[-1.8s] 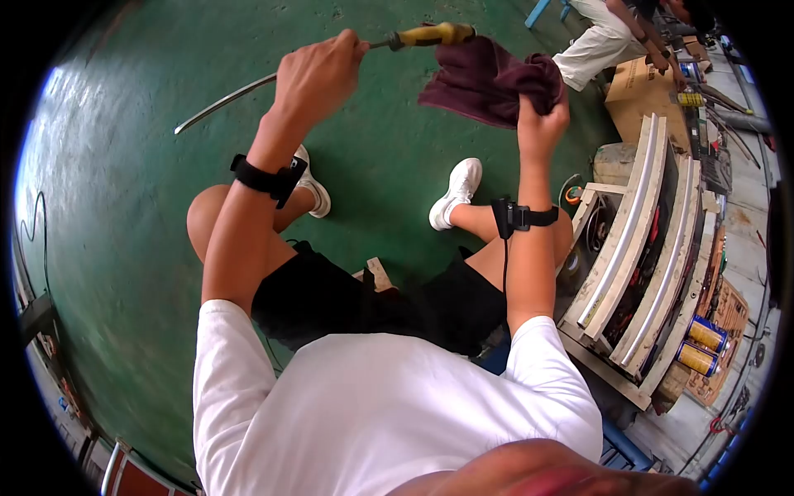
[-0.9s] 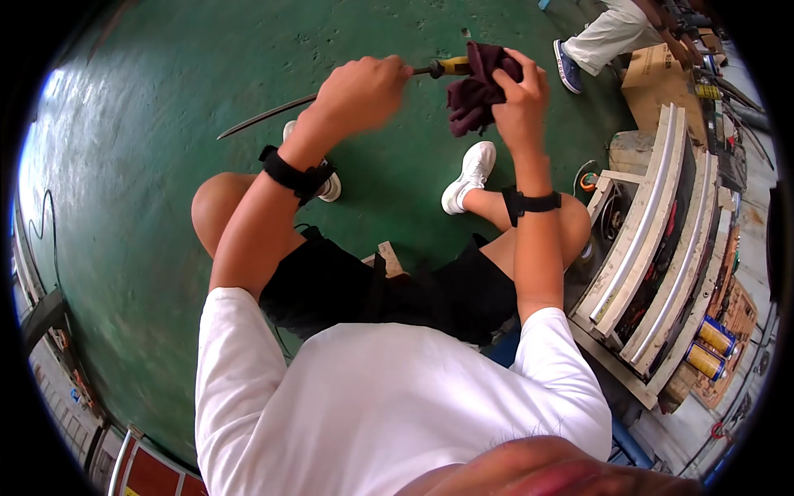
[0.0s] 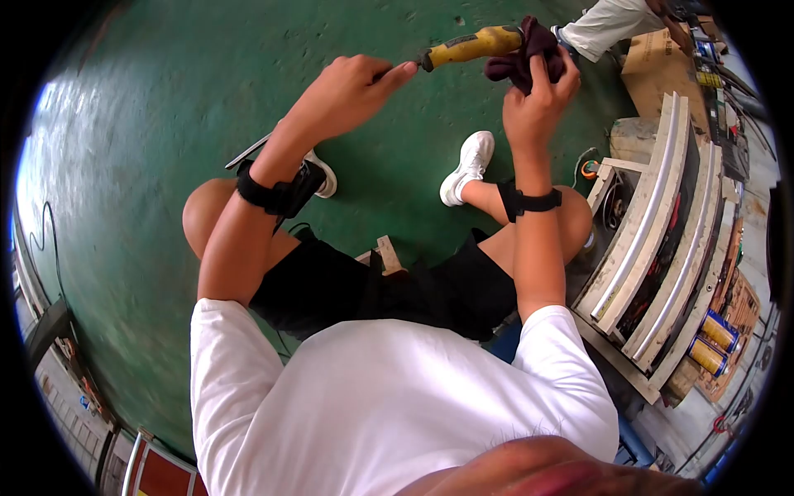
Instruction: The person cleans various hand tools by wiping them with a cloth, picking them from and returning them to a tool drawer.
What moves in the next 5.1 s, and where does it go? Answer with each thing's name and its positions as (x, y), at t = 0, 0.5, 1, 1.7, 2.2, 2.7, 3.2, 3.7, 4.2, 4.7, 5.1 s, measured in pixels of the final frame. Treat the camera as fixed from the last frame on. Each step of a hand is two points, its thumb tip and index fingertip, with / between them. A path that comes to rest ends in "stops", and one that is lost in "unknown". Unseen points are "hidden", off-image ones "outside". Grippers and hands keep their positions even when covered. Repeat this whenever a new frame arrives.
yellow-handled long screwdriver: (422, 63) (410, 57) (415, 63) (422, 64) (409, 71) (417, 62) (408, 68) (395, 68) (407, 68) (403, 67) (414, 68)
maroon cloth: (527, 60) (428, 81) (446, 73) (478, 85) (454, 87) (461, 81) (488, 80) (458, 85) (460, 84) (482, 84) (479, 88)
left hand: (414, 70)/(374, 96) (404, 65)/(365, 95) (407, 66)/(368, 97) (421, 69)/(376, 101) (413, 77)/(379, 98) (417, 76)/(392, 103) (406, 75)/(379, 100) (398, 75)/(368, 103) (406, 74)/(377, 100) (403, 73)/(376, 96) (408, 72)/(381, 100)
right hand: (518, 80)/(519, 48) (454, 102)/(432, 74) (453, 99)/(435, 73) (500, 85)/(491, 52) (472, 95)/(463, 65) (476, 92)/(468, 60) (503, 81)/(507, 51) (488, 85)/(485, 51) (488, 85)/(479, 49) (497, 83)/(491, 49) (515, 77)/(516, 44)

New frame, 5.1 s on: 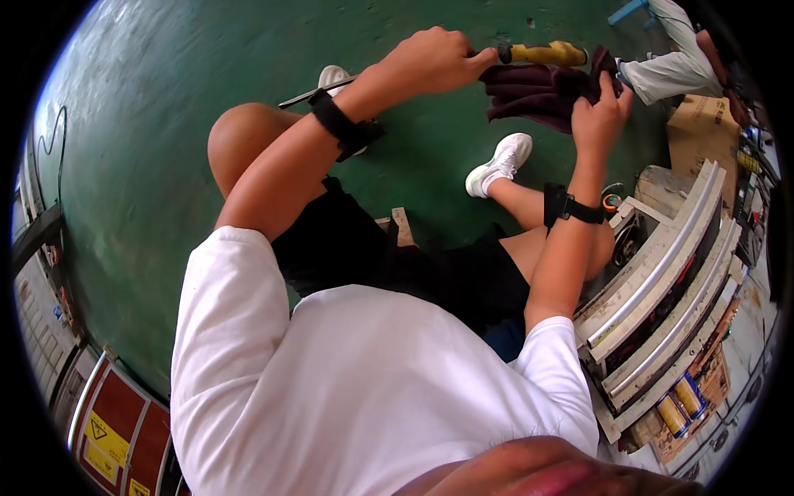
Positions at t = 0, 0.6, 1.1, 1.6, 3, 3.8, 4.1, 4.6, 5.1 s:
yellow-handled long screwdriver: (499, 53) (518, 53) (537, 77) (531, 47) (520, 53) (523, 46) (524, 44) (533, 54) (539, 58)
maroon cloth: (548, 93) (545, 90) (592, 121) (606, 114) (592, 109) (592, 107) (571, 102) (562, 99) (586, 106)
left hand: (494, 55)/(455, 73) (510, 58)/(468, 76) (533, 73)/(475, 86) (520, 49)/(483, 32) (513, 66)/(503, 55) (520, 56)/(511, 44) (519, 53)/(507, 42) (521, 62)/(520, 49) (529, 63)/(529, 49)
right hand: (584, 95)/(596, 66) (579, 97)/(588, 68) (642, 109)/(633, 77) (627, 106)/(629, 82) (621, 103)/(631, 76) (650, 114)/(641, 70) (633, 96)/(612, 63) (605, 82)/(602, 64) (606, 105)/(605, 71)

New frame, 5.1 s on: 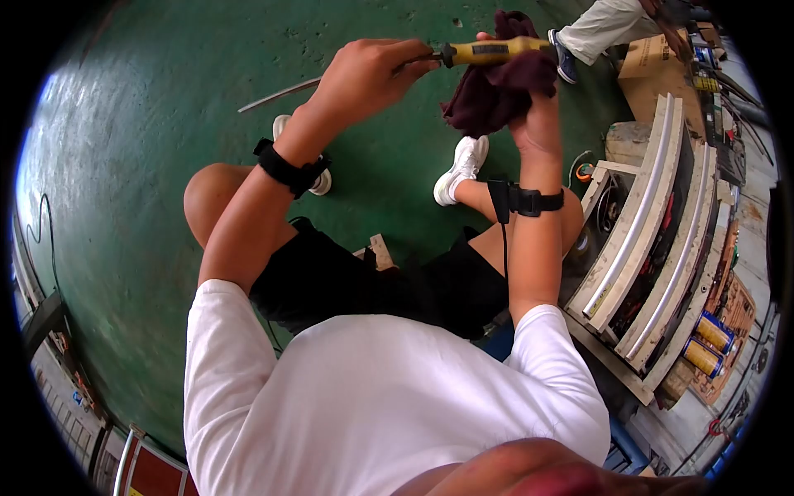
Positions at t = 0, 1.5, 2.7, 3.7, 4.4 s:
yellow-handled long screwdriver: (439, 56) (587, 96) hidden (706, 278) (728, 296)
maroon cloth: (499, 84) (518, 98) (504, 12) (530, 32) (531, 46)
left hand: (430, 65)/(428, 51) (495, 107)/(526, 99) (503, 15)/outside (527, 20)/(540, 14) (529, 40)/(545, 33)
right hand: (516, 76)/(508, 44) (622, 196)/(649, 193) unknown

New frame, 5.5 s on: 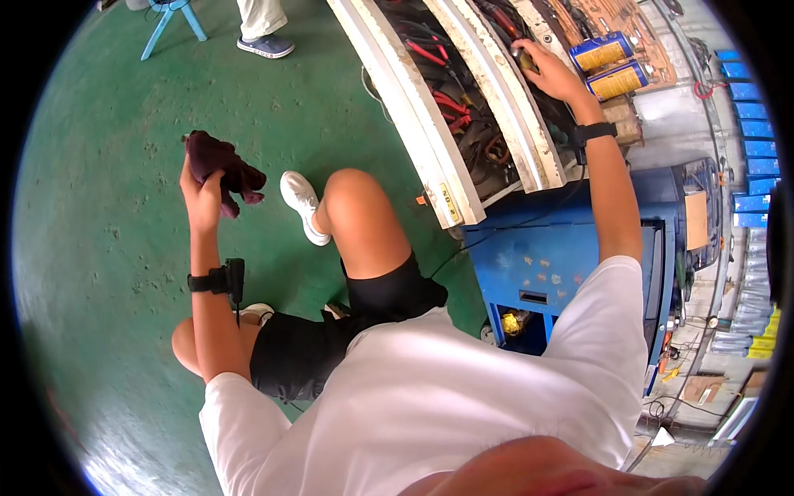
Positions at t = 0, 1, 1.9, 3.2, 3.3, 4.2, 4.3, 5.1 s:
maroon cloth: (223, 169) (212, 208) (188, 224) (133, 263) (126, 270) (128, 257) (128, 258) (161, 247)
red-handled long screwdriver: hidden (499, 6) (568, 21) (167, 265) (165, 254) (119, 243) (116, 246) (130, 239)
left hand: (217, 170)/(215, 146) (172, 198)/(204, 175) (154, 211)/(158, 190) (146, 260)/(131, 265) (131, 264)/(119, 266) (130, 237)/(119, 238) (127, 236)/(115, 237) (118, 257)/(137, 224)
right hand: (523, 68)/(513, 43) (502, 15)/outside (639, 73)/(705, 53) (193, 273)/(211, 218) (186, 257)/(206, 201) (183, 283)/(155, 259) (174, 264)/(151, 247) (195, 280)/(156, 216)

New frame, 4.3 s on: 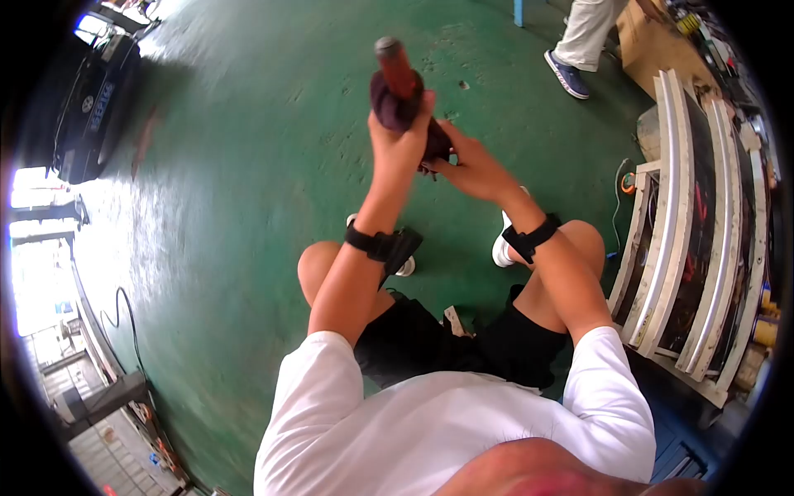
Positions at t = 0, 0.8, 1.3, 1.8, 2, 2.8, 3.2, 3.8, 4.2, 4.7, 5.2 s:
maroon cloth: (403, 109) (447, 135) (468, 121) (504, 108) (529, 102) (524, 99) (588, 108) (529, 105) (505, 114) (517, 113) (521, 112)
red-handled long screwdriver: (403, 89) (431, 100) (483, 101) (516, 104) (500, 125) (428, 106) (397, 97) (465, 130) (481, 145) (440, 130) (444, 131)
left hand: (433, 94)/(413, 83) (405, 97)/(439, 98) (475, 143)/(454, 116) (479, 168)/(465, 135) (487, 172)/(477, 134) (422, 111)/(421, 100) (394, 109)/(385, 104) (458, 141)/(445, 132) (484, 140)/(488, 163) (461, 131)/(447, 135) (468, 131)/(449, 132)
right hand: (433, 157)/(425, 125) (449, 188)/(469, 111) (457, 142)/(470, 105) (540, 98)/(502, 76) (581, 98)/(546, 64) (579, 92)/(570, 73) (628, 106)/(599, 74) (553, 102)/(534, 78) (512, 123)/(515, 100) (510, 113)/(514, 91) (513, 110)/(533, 71)

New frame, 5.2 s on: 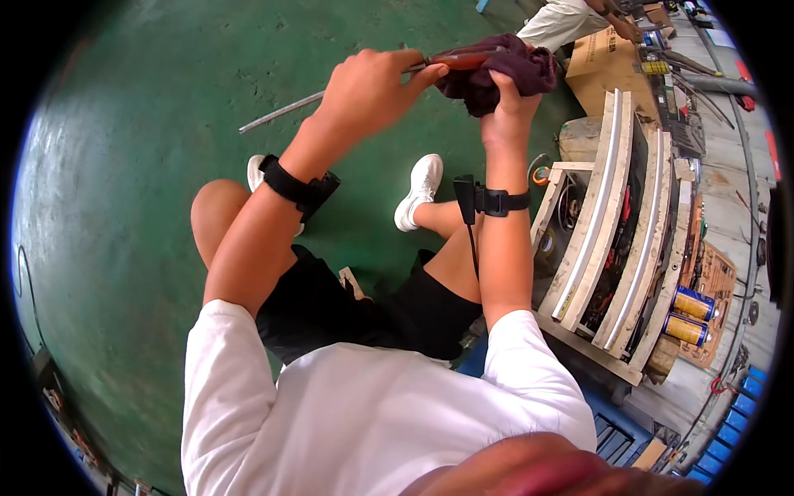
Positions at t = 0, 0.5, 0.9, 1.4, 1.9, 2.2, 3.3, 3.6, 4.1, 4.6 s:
maroon cloth: (496, 74) (465, 77) (462, 81) (467, 78) (478, 78) (476, 83) (489, 81) (468, 78) (483, 82) (488, 83)
red-handled long screwdriver: (413, 67) (397, 63) (391, 65) (407, 65) (413, 62) (415, 69) (411, 62) (406, 60) (413, 67) (416, 64)
left hand: (444, 73)/(415, 71) (425, 70)/(397, 70) (428, 73)/(405, 58) (435, 69)/(415, 57) (439, 68)/(422, 55) (445, 77)/(425, 63) (441, 62)/(422, 63) (438, 69)/(416, 62) (434, 71)/(414, 65) (439, 62)/(415, 66)
right hand: (494, 69)/(520, 44) (466, 66)/(491, 43) (473, 63)/(480, 49) (468, 64)/(486, 50) (486, 62)/(500, 50) (479, 65)/(488, 54) (496, 65)/(506, 49) (469, 70)/(485, 50) (484, 65)/(501, 55) (493, 67)/(506, 52)

